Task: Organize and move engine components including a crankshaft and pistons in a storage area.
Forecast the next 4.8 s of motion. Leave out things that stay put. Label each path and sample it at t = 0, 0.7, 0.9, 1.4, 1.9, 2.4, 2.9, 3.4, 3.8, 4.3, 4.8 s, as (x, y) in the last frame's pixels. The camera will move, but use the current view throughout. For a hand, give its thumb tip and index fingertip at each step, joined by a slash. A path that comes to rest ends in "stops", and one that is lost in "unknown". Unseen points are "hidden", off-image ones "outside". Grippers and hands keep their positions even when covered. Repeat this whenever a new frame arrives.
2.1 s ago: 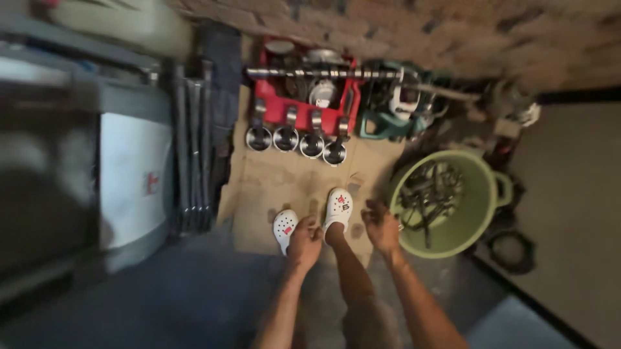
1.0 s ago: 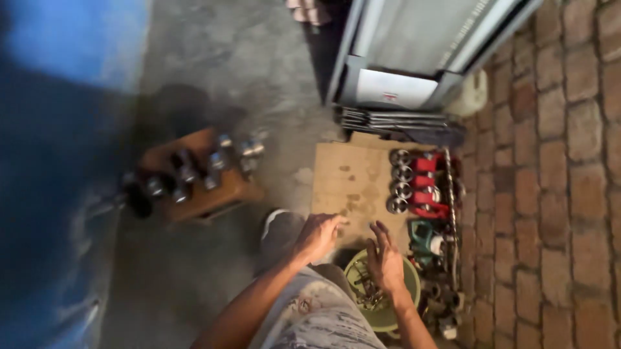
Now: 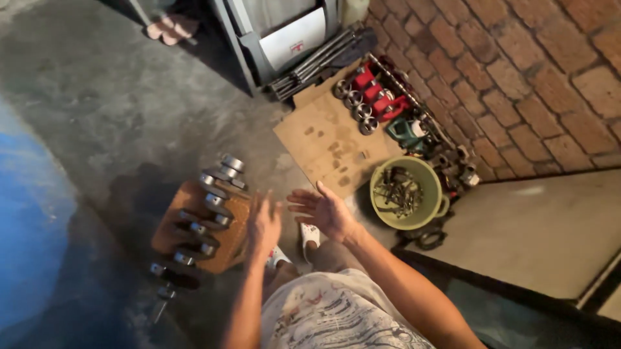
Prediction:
steel crankshaft: (200, 231) (200, 231) (200, 231) (200, 231) (206, 237) (208, 236) (213, 238) (268, 249) (297, 208) (333, 162) (327, 138)
left hand: (282, 205)/(270, 187) (222, 271)/(217, 269) (201, 292)/(201, 290) (169, 304)/(175, 303) (173, 305)/(174, 322) (171, 305)/(177, 302) (168, 313)/(172, 311) (184, 294)/(190, 292) (214, 192)/(213, 197) (286, 100)/(282, 102) (299, 78)/(296, 79)
right hand: (321, 181)/(294, 191) (286, 178)/(284, 189) (263, 166)/(270, 180) (242, 163)/(247, 164) (232, 174)/(222, 164) (224, 162)/(230, 167) (232, 165)/(236, 171) (329, 189)/(324, 196) (374, 200)/(365, 204) (395, 210)/(389, 209) (372, 190)/(366, 188)

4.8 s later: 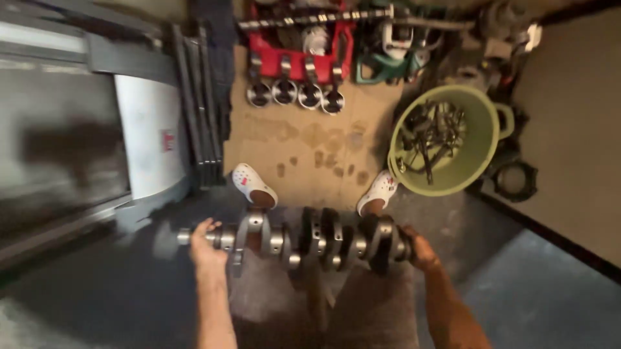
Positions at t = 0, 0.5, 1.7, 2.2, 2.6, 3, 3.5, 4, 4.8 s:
steel crankshaft: (309, 240) (308, 198) (303, 144) (307, 139) stops
left hand: (209, 219)/(208, 226) (232, 182)/(233, 185) (249, 126)/(247, 126) (256, 138)/(248, 135) (308, 136)/(297, 119) (370, 172)/(358, 145) (458, 221)/(465, 157) (348, 229)/(351, 208) (436, 340)/(441, 322)
right hand: (406, 227)/(396, 228) (372, 183)/(361, 185) (378, 142)/(372, 143) (392, 141)/(389, 133) (339, 141)/(346, 127) (393, 148)/(353, 142) (457, 185)/(401, 156) (408, 321)/(418, 295) outside

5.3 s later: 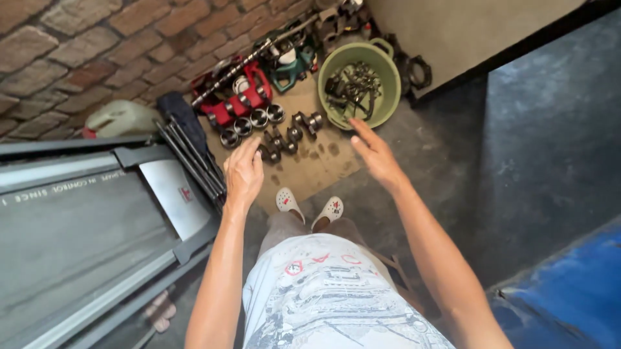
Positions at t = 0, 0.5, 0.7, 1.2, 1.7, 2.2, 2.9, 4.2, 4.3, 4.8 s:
brown plastic stool: (400, 281) (400, 281) (400, 281) (400, 281) (400, 281) (378, 311) (383, 301) (272, 216) (274, 216) (275, 227)
left hand: (258, 154)/(257, 140) (238, 173)/(229, 155) (236, 184)/(226, 167) (265, 203)/(261, 186) (266, 237)/(271, 223) (278, 280)/(285, 267) (350, 332)/(343, 311) (273, 273)/(254, 258) (277, 272)/(258, 258) (295, 315)/(282, 292)
right hand: (352, 140)/(351, 121) (359, 144)/(360, 127) (360, 148)/(360, 132) (348, 187)/(351, 172) (355, 273)/(366, 263) (360, 344)/(369, 341) (410, 347)/(417, 342) (279, 277)/(290, 250) (278, 276)/(289, 251) (329, 309)/(343, 285)

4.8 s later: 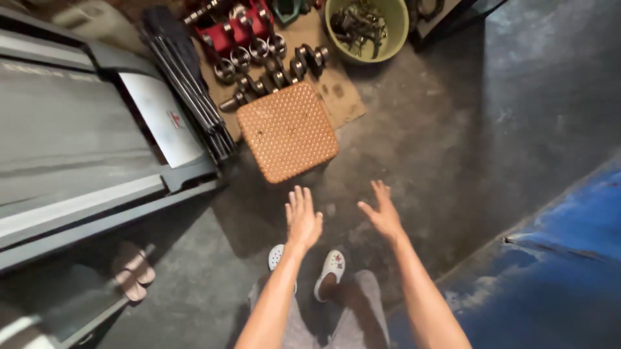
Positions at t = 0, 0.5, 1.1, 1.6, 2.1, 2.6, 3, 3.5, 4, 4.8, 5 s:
left hand: (320, 216)/(304, 189) (403, 209)/(406, 176) (568, 141)/(580, 103) outside outside outside outside outside outside outside outside
right hand: (358, 207)/(372, 183) (456, 220)/(469, 193) (592, 155)/(616, 132) outside outside outside outside outside outside outside outside

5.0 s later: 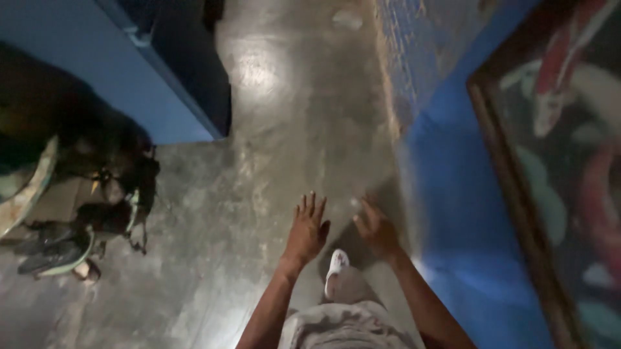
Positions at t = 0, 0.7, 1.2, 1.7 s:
left hand: (327, 226)/(322, 200) (332, 64)/(328, 46) (345, 3)/outside outside
right hand: (357, 221)/(363, 200) (351, 63)/(356, 47) outside outside

